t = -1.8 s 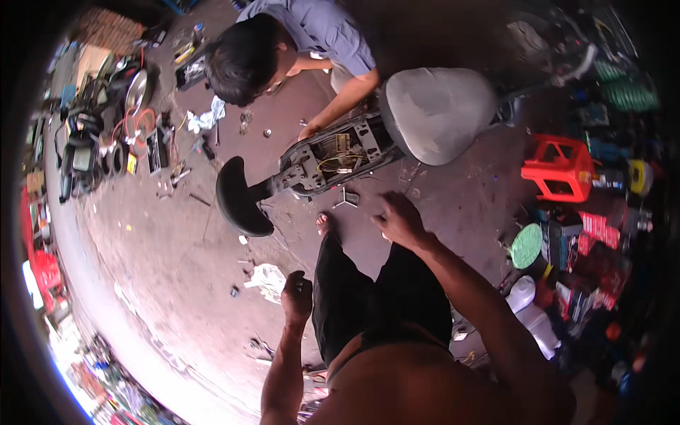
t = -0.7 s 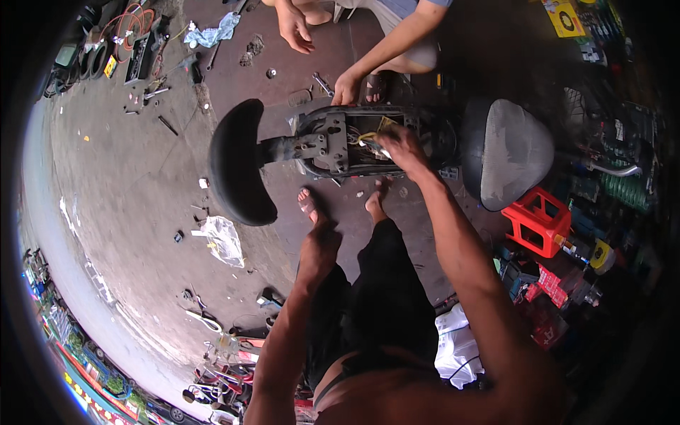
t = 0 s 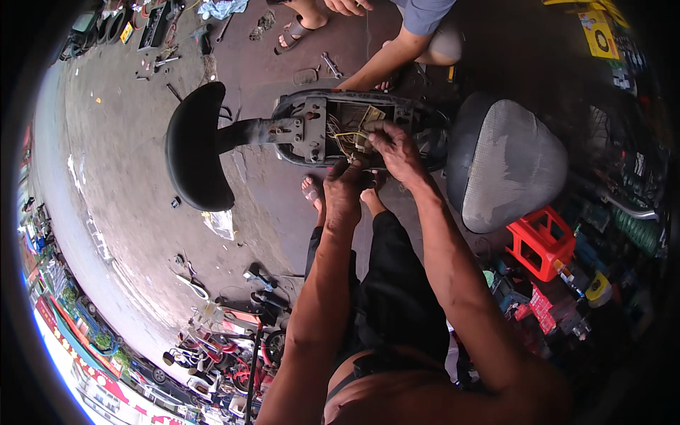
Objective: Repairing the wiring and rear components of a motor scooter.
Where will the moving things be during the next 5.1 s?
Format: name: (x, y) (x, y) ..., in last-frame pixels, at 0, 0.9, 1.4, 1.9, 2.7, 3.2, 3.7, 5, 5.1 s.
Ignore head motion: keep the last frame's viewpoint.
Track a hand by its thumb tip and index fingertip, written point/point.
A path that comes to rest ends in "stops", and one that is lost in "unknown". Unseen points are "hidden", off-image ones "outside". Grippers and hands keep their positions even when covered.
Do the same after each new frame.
left hand: (366, 171)/(373, 161) (347, 157)/(350, 149) (340, 161)/(343, 155) (324, 166)/(321, 158) (347, 167)/(352, 155) (344, 157)/(355, 146) (335, 149)/(343, 136) (345, 150)/(346, 139) (344, 154)/(347, 142)
right hand: (370, 136)/(366, 131) (369, 158)/(369, 150) (365, 162)/(366, 157) (367, 174)/(371, 153) (382, 162)/(378, 152) (358, 156)/(363, 140) (359, 158)/(361, 144) (354, 153)/(359, 151) (353, 156)/(361, 152)

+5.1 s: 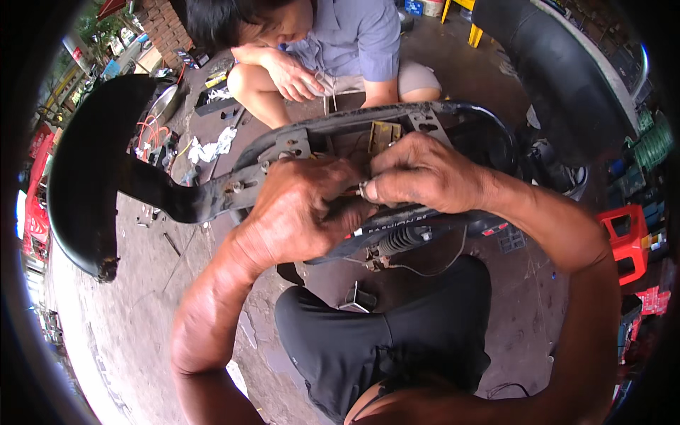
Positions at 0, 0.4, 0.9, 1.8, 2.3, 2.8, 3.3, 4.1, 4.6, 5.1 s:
wire bundle with white plastic connectors: (360, 189) (360, 180) (363, 185) (377, 186) (371, 175) (363, 170) (378, 166) (355, 157) (368, 158) (379, 158)
left hand: (362, 214)/(359, 186) (354, 202)/(352, 176) (365, 203)/(352, 179) (354, 216)/(355, 188) (286, 135)/(292, 128) (271, 159)/(262, 137) (348, 161)/(337, 136) (338, 142)/(327, 134) (348, 155)/(363, 125) (362, 162)/(366, 128)
right hand: (377, 199)/(389, 200) (374, 201)/(379, 192) (376, 192)/(383, 193) (404, 192)/(420, 203) (464, 85)/(443, 105) (431, 90)/(432, 77) (444, 97)/(447, 87) (378, 156)/(385, 127) (385, 147)/(385, 121) (387, 142)/(385, 136)

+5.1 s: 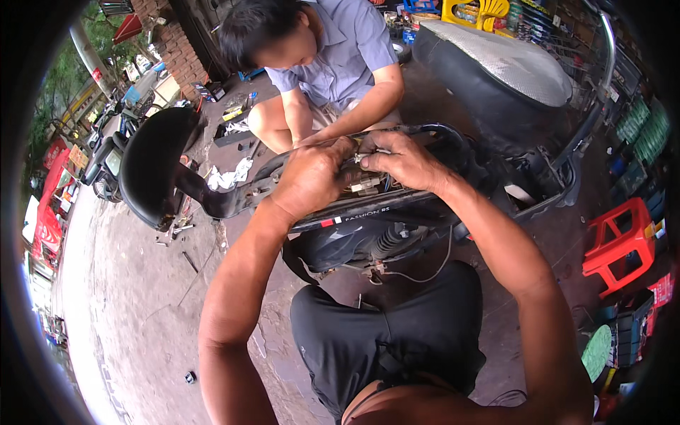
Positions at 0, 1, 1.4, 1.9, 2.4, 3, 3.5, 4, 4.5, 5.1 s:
wire bundle with white plastic connectors: (360, 173) (365, 179) (367, 180) (364, 180) (344, 181) (345, 176) (353, 171) stops
left hand: (347, 177)/(349, 151) (357, 182)/(357, 171) (365, 183)/(362, 173) (359, 180)/(358, 169) (320, 143)/(327, 137) (316, 166)/(317, 160) (345, 161)/(347, 150) (347, 160)/(348, 153) (352, 159)/(347, 160) (350, 158)/(345, 161)
right hand: (365, 161)/(365, 157) (370, 170)/(375, 175) (368, 162)/(379, 166) (367, 171)/(373, 168) (370, 183)/(375, 165) (368, 167)/(366, 156) (368, 153)/(359, 145) (372, 157)/(364, 149) (368, 162)/(362, 150) (367, 160)/(367, 158)

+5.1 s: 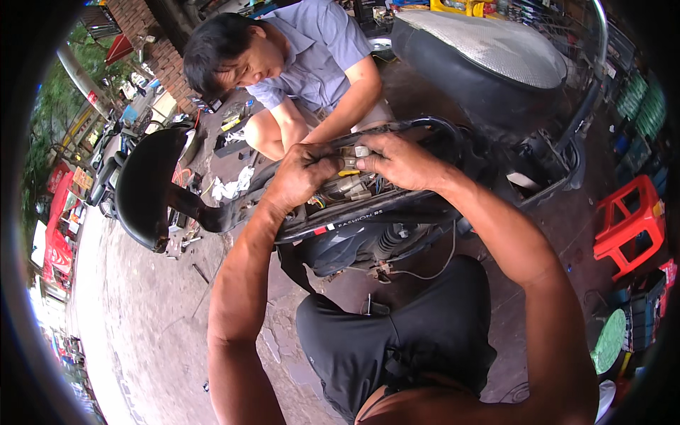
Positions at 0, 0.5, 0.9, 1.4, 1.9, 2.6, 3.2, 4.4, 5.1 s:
wire bundle with white plastic connectors: (348, 175) (349, 177) (351, 181) (339, 185) (366, 178) (342, 181) (347, 180) (350, 183) (342, 183)
left hand: (339, 162)/(336, 165) (340, 166)/(338, 164) (344, 172)/(343, 171) (308, 149)/(303, 152) (345, 195)/(352, 180) (331, 178)/(332, 175) (334, 185)/(339, 175) (342, 185)/(344, 174) (325, 165)/(317, 163)
right hand: (357, 163)/(358, 160) (360, 165)/(352, 153) (354, 179)/(347, 158) (363, 159)/(370, 150) (375, 140)/(373, 130) (357, 168)/(347, 151) (370, 151)/(362, 127) (357, 178)/(358, 167) (373, 185)/(367, 166)

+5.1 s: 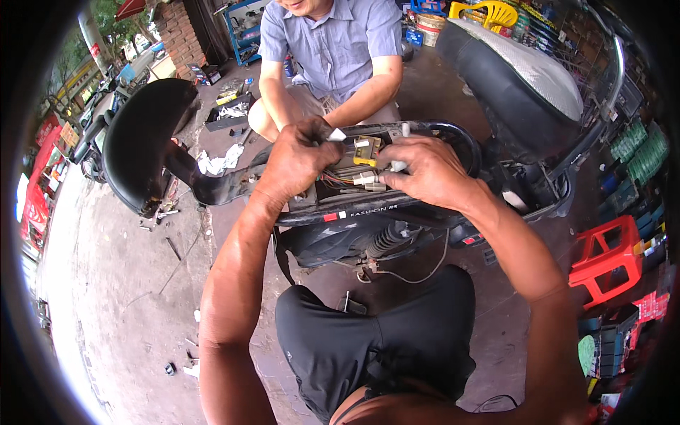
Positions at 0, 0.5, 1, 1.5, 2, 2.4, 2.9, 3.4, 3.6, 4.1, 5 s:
left hand: (340, 149)/(332, 145) (333, 142)/(332, 133) (364, 161)/(365, 142) (359, 155)/(354, 145) (355, 138)/(345, 147) (354, 142)/(348, 145) (368, 146)/(361, 147) (372, 151)/(370, 147) (364, 158)/(373, 149) (363, 163)/(369, 158) (264, 110)/(281, 116)
right hand: (386, 178)/(383, 157) (376, 169)/(373, 148) (376, 152)/(373, 144) (373, 166)/(372, 141) (385, 135)/(378, 129) (380, 160)/(382, 148) (379, 156)/(376, 127) (378, 155)/(386, 139) (380, 159)/(387, 149) (382, 165)/(391, 156) (390, 145)/(394, 133)

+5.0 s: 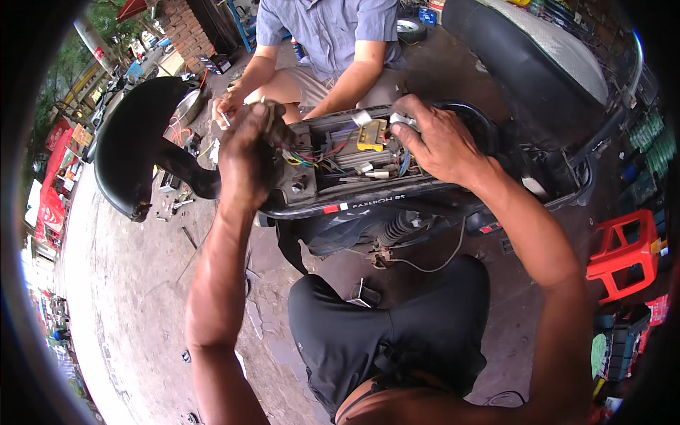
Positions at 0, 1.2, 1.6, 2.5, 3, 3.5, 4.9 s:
wire bundle with white plastic connectors: (351, 156) (364, 145) (362, 151) (343, 155) (370, 141) (311, 127) (311, 127)
left hand: (256, 99)/(276, 103) (288, 192)/(289, 186) (267, 199)/(285, 206) (317, 190)/(322, 190) (370, 180)/(348, 136) (361, 265)/(350, 241) (305, 246)/(310, 244)
right hand: (398, 128)/(403, 115) (398, 197)/(401, 149) (401, 201)/(393, 172) (369, 162)/(385, 175) (387, 233)/(377, 192) (325, 192)/(335, 158) (308, 163)/(317, 168)

